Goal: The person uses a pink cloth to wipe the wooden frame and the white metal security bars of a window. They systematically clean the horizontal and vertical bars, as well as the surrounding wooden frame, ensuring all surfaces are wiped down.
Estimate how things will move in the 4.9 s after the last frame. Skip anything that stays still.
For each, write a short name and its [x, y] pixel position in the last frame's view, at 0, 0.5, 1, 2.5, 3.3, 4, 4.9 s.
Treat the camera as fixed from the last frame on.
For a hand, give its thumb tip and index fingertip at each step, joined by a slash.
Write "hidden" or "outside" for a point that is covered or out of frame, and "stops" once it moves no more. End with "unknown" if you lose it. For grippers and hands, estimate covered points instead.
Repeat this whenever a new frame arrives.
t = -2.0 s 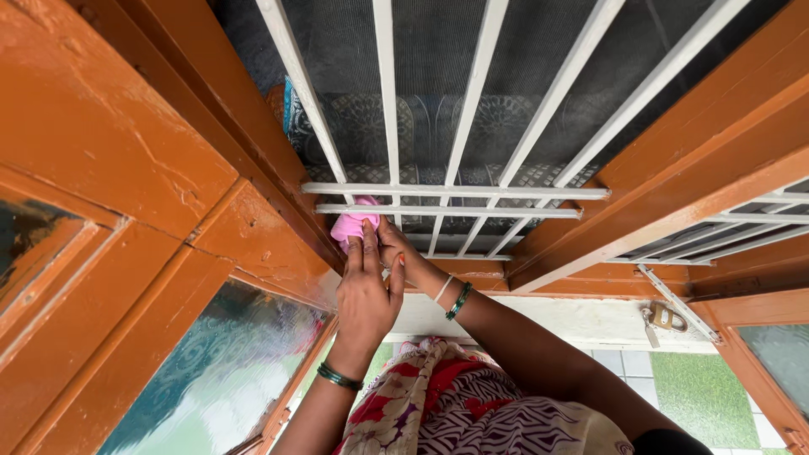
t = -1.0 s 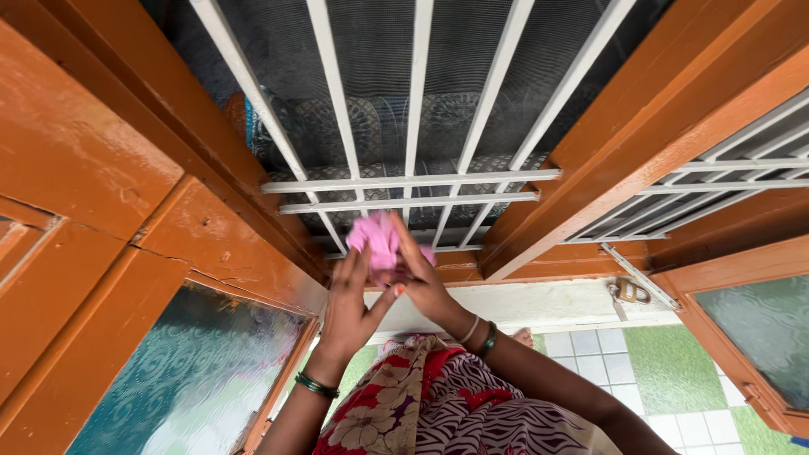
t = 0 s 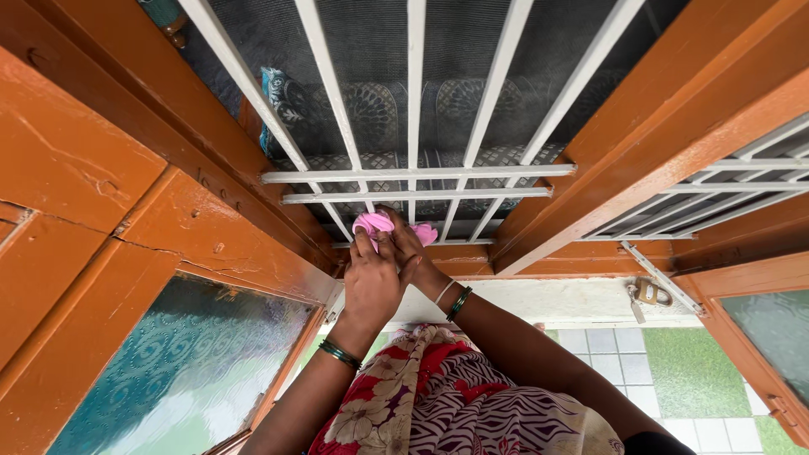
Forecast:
pink cloth: [378, 226] [386, 244] [412, 258] [409, 230] [454, 217] [446, 218] [467, 263]
left hand: [417, 259]/[378, 230] [413, 267]/[383, 260] [423, 293]/[404, 245] [416, 265]/[413, 236] [461, 257]/[456, 213] [459, 265]/[454, 222] [450, 315]/[456, 268]
right hand: [381, 237]/[385, 207] [384, 254]/[383, 227] [431, 272]/[430, 252] [419, 246]/[419, 219] [475, 225]/[484, 198] [447, 225]/[455, 208] [474, 279]/[478, 266]

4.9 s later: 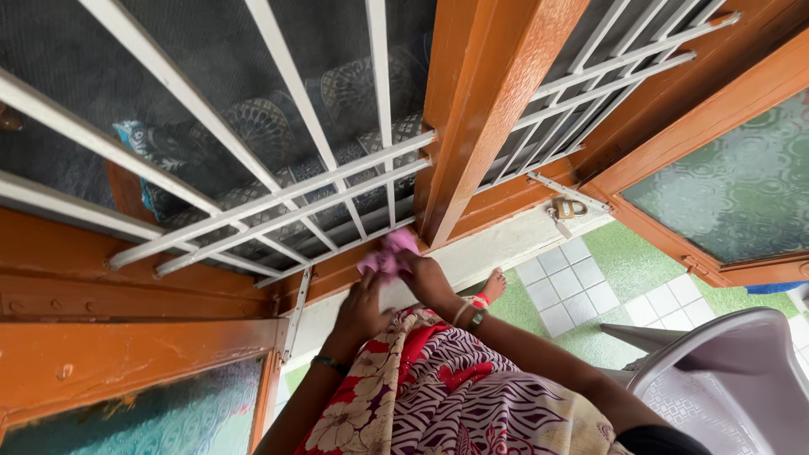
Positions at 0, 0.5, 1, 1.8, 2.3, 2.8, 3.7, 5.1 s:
pink cloth: [388, 254] [384, 198] [383, 218] [389, 222] [395, 256] [354, 262] [348, 257] [360, 259]
left hand: [392, 310]/[379, 263] [417, 256]/[385, 204] [399, 267]/[387, 224] [386, 273]/[379, 228] [399, 293]/[385, 253] [338, 292]/[327, 270] [339, 295]/[327, 284] [329, 277]/[336, 273]
right hand: [399, 268]/[398, 254] [392, 200]/[389, 178] [386, 226]/[396, 198] [401, 237]/[402, 226] [419, 257]/[414, 243] [372, 247]/[367, 236] [383, 239]/[376, 235] [380, 268]/[376, 235]

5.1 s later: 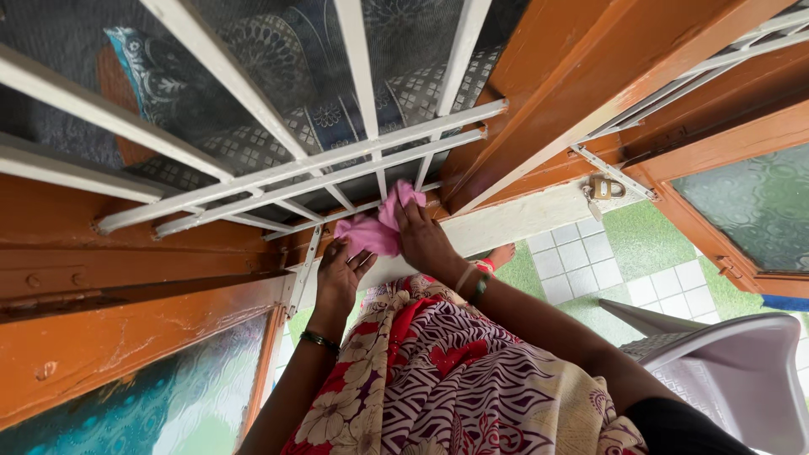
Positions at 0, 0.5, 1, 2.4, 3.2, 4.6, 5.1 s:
pink cloth: [382, 225] [368, 238] [311, 238] outside [560, 96] outside [436, 70]
left hand: [348, 241]/[354, 236] [339, 256]/[354, 251] [286, 244]/[294, 231] outside [627, 183]/[605, 100] outside [465, 94]/[433, 26]
right hand: [401, 237]/[402, 201] [374, 266]/[363, 242] [314, 260]/[298, 241] outside [592, 142]/[656, 49] outside [491, 86]/outside

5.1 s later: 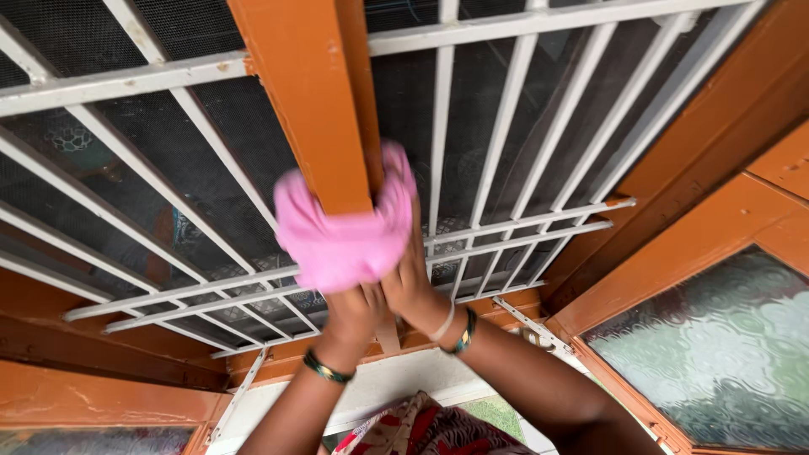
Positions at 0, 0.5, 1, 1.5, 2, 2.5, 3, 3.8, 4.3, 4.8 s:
pink cloth: [344, 238] [370, 325] [359, 316] [373, 341] [367, 339] [377, 351] [366, 339] [378, 345] [389, 351] [484, 338]
left hand: [362, 252]/[345, 214] [386, 323]/[374, 298] [386, 312]/[380, 288] [400, 345]/[394, 325] [396, 329]/[385, 308] [394, 357]/[388, 343] [382, 356]/[377, 339] [404, 363]/[394, 337] [398, 388]/[391, 366] [421, 395]/[422, 387]
right hand: [376, 249]/[399, 191] [382, 333]/[395, 286] [371, 335]/[392, 277] [395, 346]/[411, 294] [398, 339]/[405, 293] [401, 358]/[406, 315] [409, 342]/[410, 301] [395, 362]/[402, 311] [438, 357]/[415, 334] [508, 323]/[508, 302]

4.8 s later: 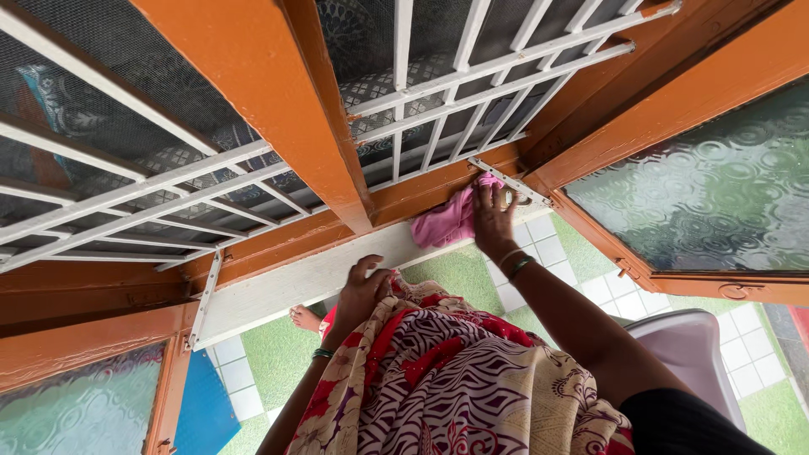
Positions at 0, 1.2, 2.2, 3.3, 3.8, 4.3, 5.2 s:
pink cloth: [453, 217] [421, 203] [474, 191] [315, 245] [259, 235] [295, 203] [315, 211]
left hand: [389, 281]/[389, 273] [379, 298]/[387, 291] [369, 297]/[381, 288] [332, 324]/[333, 316] [247, 371]/[251, 355] [232, 364]/[237, 355] [237, 373]/[243, 359]
right hand: [478, 200]/[479, 176] [400, 240]/[390, 204] [479, 200]/[470, 186] [342, 243]/[337, 232] [222, 264]/[224, 219] [300, 234]/[297, 213] [326, 231]/[330, 218]

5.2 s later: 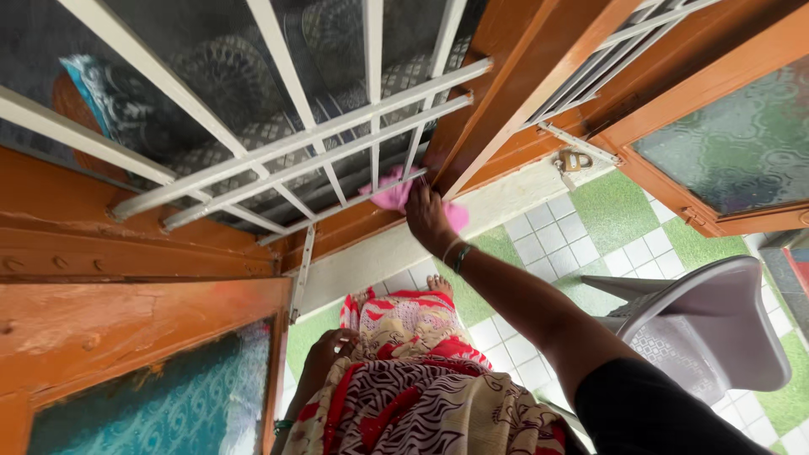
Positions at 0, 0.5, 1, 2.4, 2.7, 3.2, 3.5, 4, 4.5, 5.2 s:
pink cloth: [403, 193] [347, 235] [416, 219] [456, 180] [466, 168] [519, 117] [475, 128] [477, 151] [525, 107] [500, 91]
left hand: [353, 346]/[355, 334] [369, 337]/[371, 326] [383, 314]/[388, 303] [499, 190]/[514, 173] [497, 184]/[507, 165] [556, 114]/[564, 107] [528, 81]/[530, 67] [503, 59]/[495, 57] [495, 77]/[489, 66] [533, 151]/[509, 92]
right hand: [416, 212]/[417, 199] [359, 262]/[346, 245] [449, 240]/[440, 229] [447, 182]/[456, 158] [472, 169]/[458, 158] [513, 122]/[509, 103] [482, 121]/[488, 103] [485, 151]/[478, 137] [516, 121]/[544, 76] [502, 93]/[506, 83]

